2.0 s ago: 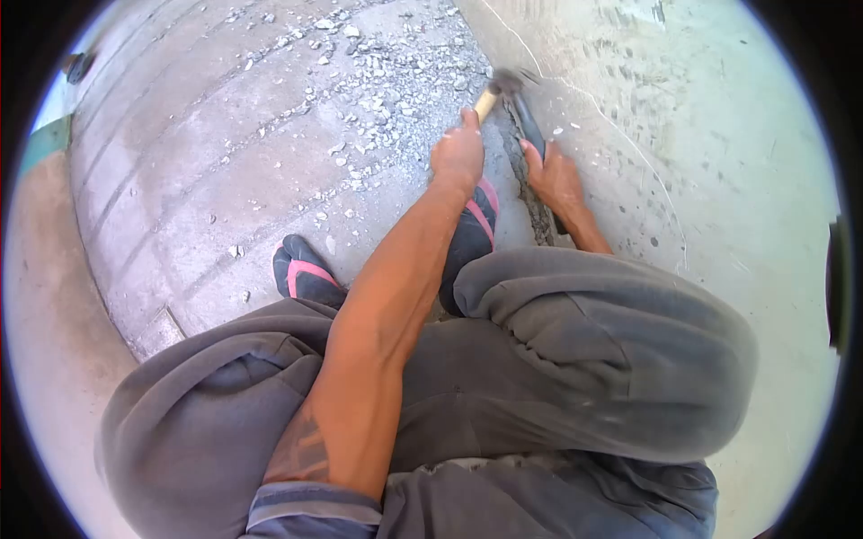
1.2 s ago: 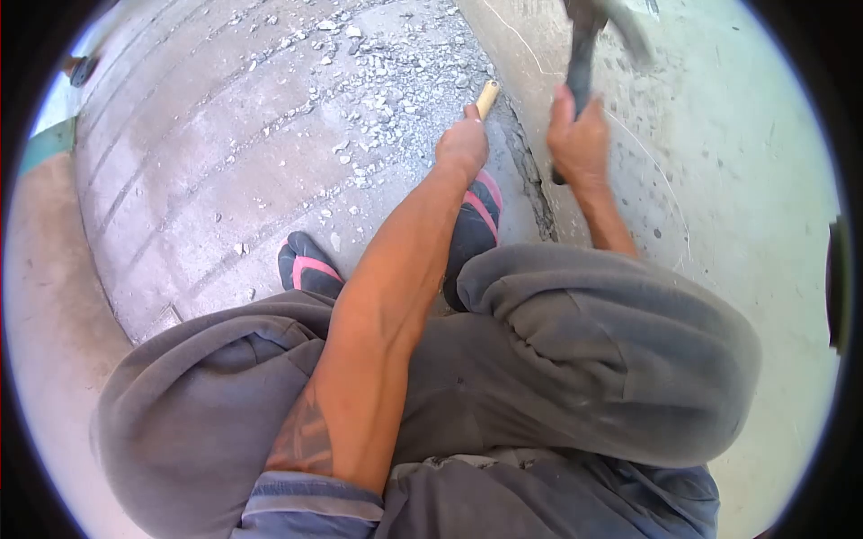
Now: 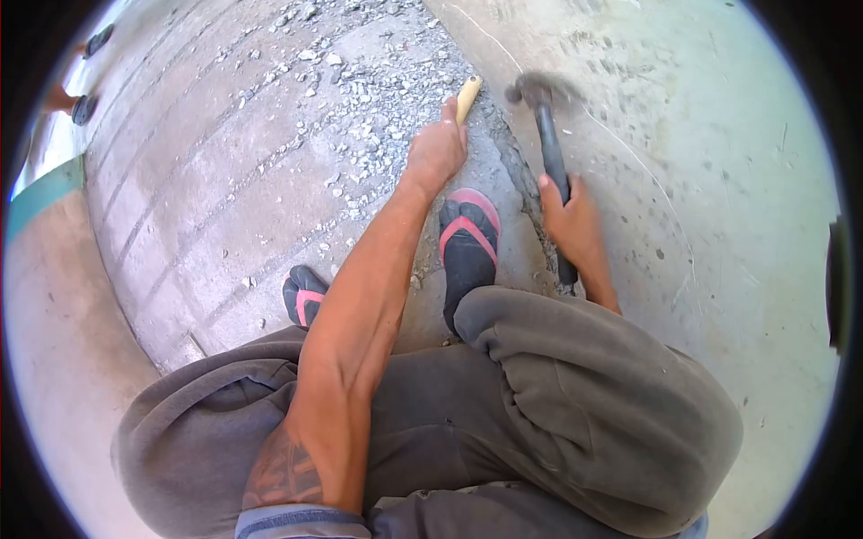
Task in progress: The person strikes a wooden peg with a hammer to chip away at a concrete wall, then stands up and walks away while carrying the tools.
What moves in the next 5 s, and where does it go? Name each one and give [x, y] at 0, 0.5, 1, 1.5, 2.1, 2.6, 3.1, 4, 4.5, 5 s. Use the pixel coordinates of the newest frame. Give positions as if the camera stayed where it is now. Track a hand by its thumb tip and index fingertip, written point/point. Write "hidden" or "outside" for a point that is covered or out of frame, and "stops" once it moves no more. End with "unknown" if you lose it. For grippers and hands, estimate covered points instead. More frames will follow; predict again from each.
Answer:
claw hammer with dark handle: [552, 156] [521, 112] [505, 67] [547, 44] [542, 130] [554, 143] [554, 133] [518, 147] [538, 93] [522, 130]
pale wooden peg: [465, 101] [466, 103] [467, 104] [469, 104] [471, 99] [463, 81] [481, 91] [380, 37] [450, 102] [471, 115]
left hand: [462, 127]/[446, 101] [454, 138]/[447, 128] [461, 132]/[456, 127] [464, 141]/[459, 137] [471, 138]/[458, 110] [447, 102]/[471, 80] [462, 117]/[479, 95] [398, 57]/[383, 59] [451, 115]/[433, 112] [470, 141]/[452, 134]
right hand: [545, 176]/[553, 185] [513, 122]/[543, 120] [502, 91]/[541, 93] [518, 43]/[553, 63] [534, 144]/[550, 165] [550, 165]/[561, 181] [549, 157]/[558, 170] [516, 162]/[542, 162] [529, 120]/[548, 130] [519, 148]/[543, 154]

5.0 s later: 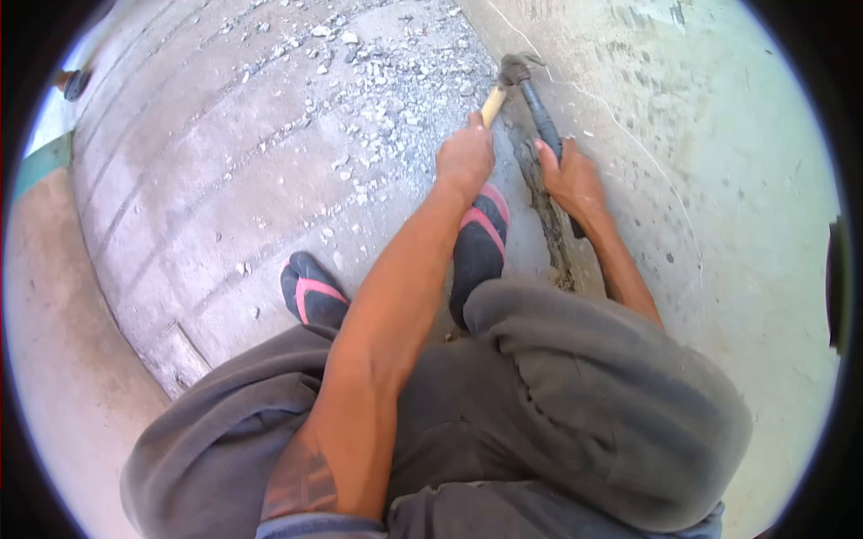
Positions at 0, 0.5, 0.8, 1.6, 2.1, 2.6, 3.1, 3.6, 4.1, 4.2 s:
claw hammer with dark handle: [545, 127] [585, 113] [585, 126] [566, 83] [561, 66] [586, 107] [544, 130] [558, 113] [552, 116] [531, 127]
pale wooden peg: [492, 106] [483, 95] [523, 175] [490, 108] [490, 104] [499, 92] [493, 112] [493, 98] [494, 108] [496, 116]
left hand: [490, 132]/[470, 124] [488, 112]/[474, 118] [515, 176]/[495, 187] [492, 128]/[472, 123] [495, 123]/[478, 125] [501, 111]/[484, 120] [502, 134]/[477, 124] [500, 116]/[485, 132] [501, 134]/[479, 125] [504, 138]/[483, 129]
right hand: [541, 145]/[562, 153] [574, 134]/[578, 147] [577, 153]/[578, 163] [556, 98]/[579, 110] [541, 84]/[568, 98] [580, 125]/[591, 153] [537, 142]/[560, 145] [556, 132]/[575, 148] [543, 137]/[566, 140] [531, 145]/[558, 148]

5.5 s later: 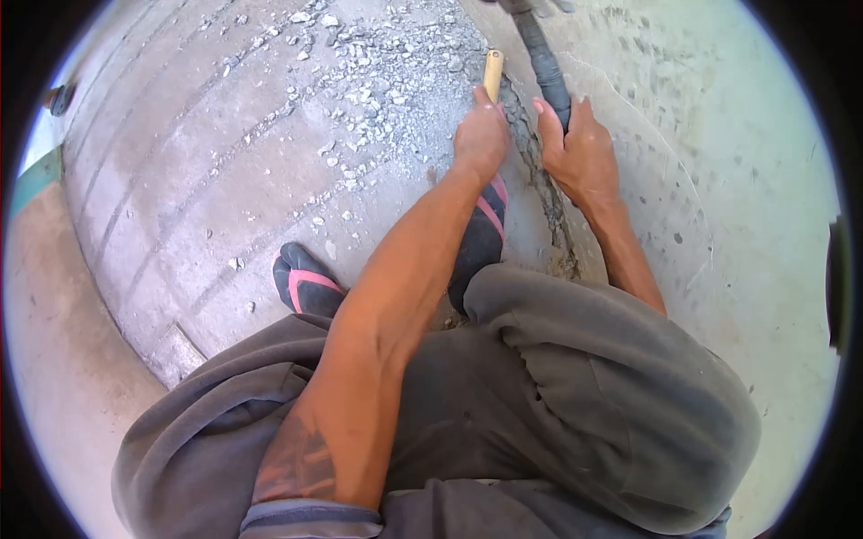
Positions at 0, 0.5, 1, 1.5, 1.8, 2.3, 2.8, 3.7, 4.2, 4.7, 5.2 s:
claw hammer with dark handle: [550, 78] [570, 95] [538, 99] [577, 69] [583, 94] [584, 101] [584, 110] [556, 109] [561, 74] [550, 80] [556, 80]
pale wooden peg: [492, 77] [477, 56] [491, 79] [515, 101] [502, 78] [543, 155] [512, 114] [493, 96] stops
left hand: [502, 109]/[480, 97] [480, 75]/[460, 90] [495, 104]/[473, 98] [510, 127]/[497, 114] [504, 121]/[488, 102] [525, 165]/[512, 156] [519, 135]/[494, 153] [491, 106]/[471, 108] [489, 110]/[472, 114] [496, 114]/[481, 125] [500, 109]/[479, 132]
right hand: [536, 110]/[564, 118] [563, 115]/[574, 134] [534, 110]/[558, 117] [573, 95]/[589, 113] [578, 123]/[589, 140] [582, 123]/[593, 142] [582, 129]/[591, 150] [548, 114]/[570, 136] [556, 79]/[579, 124] [536, 102]/[566, 127] [547, 93]/[577, 129]

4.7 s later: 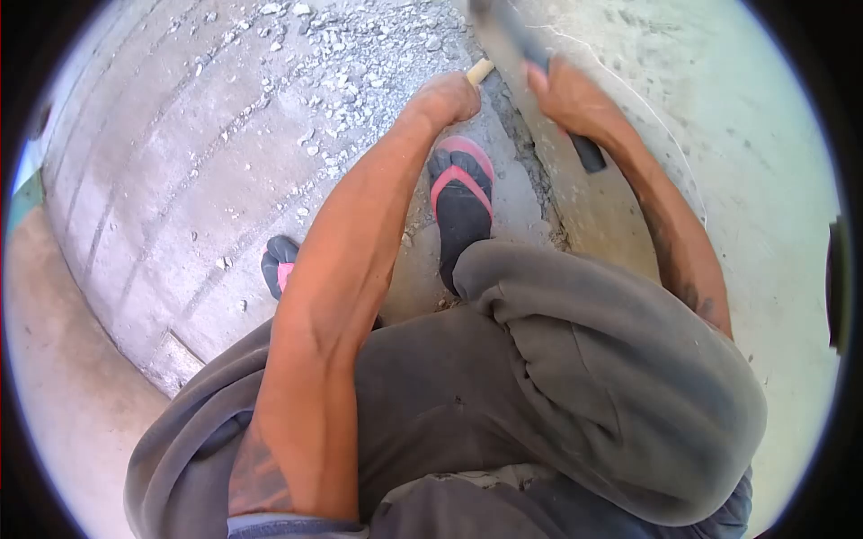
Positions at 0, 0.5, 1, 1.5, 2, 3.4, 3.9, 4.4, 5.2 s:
claw hammer with dark handle: [533, 54] [539, 54] [567, 76] [542, 71] [547, 70] [566, 80] [549, 98] [590, 60] [557, 60]
pale wooden peg: [477, 73] [476, 70] [481, 58] [473, 69] [501, 78] [474, 86] [475, 84] [473, 84] [477, 78]
left hand: [477, 91]/[463, 103] [481, 85]/[461, 110] [477, 64]/[452, 81] [476, 82]/[457, 101] [488, 78]/[472, 92] [470, 102]/[451, 96] [475, 99]/[454, 95] [475, 108]/[453, 105] [478, 90]/[451, 99]
right hand: [519, 76]/[551, 101] [530, 67]/[563, 103] [565, 88]/[578, 120] [534, 75]/[562, 108] [538, 78]/[562, 110] [559, 99]/[571, 114] [541, 110]/[569, 133] [555, 64]/[578, 98] [536, 79]/[556, 109]

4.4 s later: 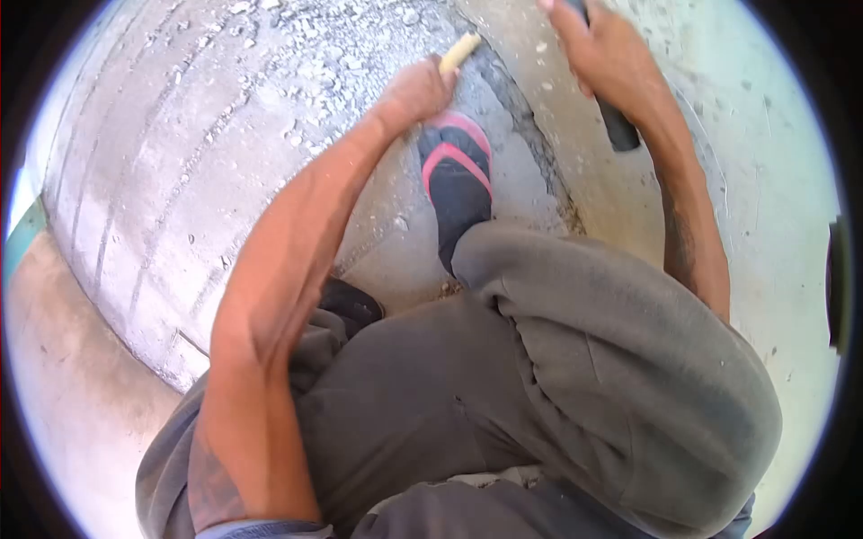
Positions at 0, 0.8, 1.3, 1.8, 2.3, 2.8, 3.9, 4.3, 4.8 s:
claw hammer with dark handle: [577, 11] [542, 16] [479, 147] [424, 180] [424, 180] [424, 180] [442, 159] [580, 41] [505, 48]
pale wooden peg: [457, 54] [461, 47] outside [481, 81] [500, 77] [504, 82] [407, 2] [413, 31] [425, 38]
left hand: [461, 78]/[439, 79] [463, 60]/[436, 72] [373, 8]/[346, 10] [460, 70]/[429, 70] [484, 49]/[470, 36] [474, 50]/[471, 38] [394, 24]/[370, 25] [414, 52]/[388, 50] [421, 69]/[403, 66]
right hand: [533, 15]/[568, 53] [516, 36]/[546, 68] [514, 171]/[527, 153] [499, 121]/[515, 99] [525, 121]/[532, 117] [527, 132]/[532, 129] [473, 186]/[483, 166] [566, 70]/[572, 97] [504, 68]/[529, 73]

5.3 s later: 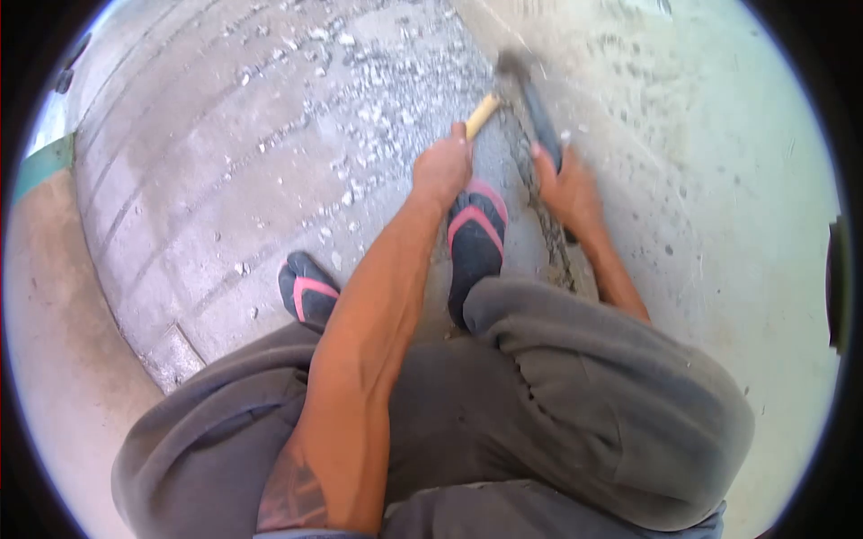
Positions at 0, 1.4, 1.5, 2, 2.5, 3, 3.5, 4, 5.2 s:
claw hammer with dark handle: [545, 132] [571, 74] [633, 38] [547, 134] [446, 169] [436, 152] [426, 147] [424, 156] [582, 126]
pale wooden peg: [479, 117] [476, 103] [477, 101] [474, 94] [404, 79] [418, 62] [407, 61] [404, 60] [461, 91]
left hand: [469, 145]/[456, 139] [463, 137]/[458, 129] [465, 138]/[457, 131] [477, 113]/[468, 122] [424, 95]/[431, 100] [434, 82]/[439, 87] [423, 78]/[431, 84] [420, 78]/[433, 88] [460, 105]/[434, 101]
right hand: [536, 148]/[554, 155] [558, 91]/[575, 110] [595, 53]/[601, 75] [541, 145]/[553, 156] [596, 187]/[575, 175] [592, 269]/[564, 255] [563, 321]/[544, 311] [636, 337]/[627, 328] [571, 149]/[568, 156]

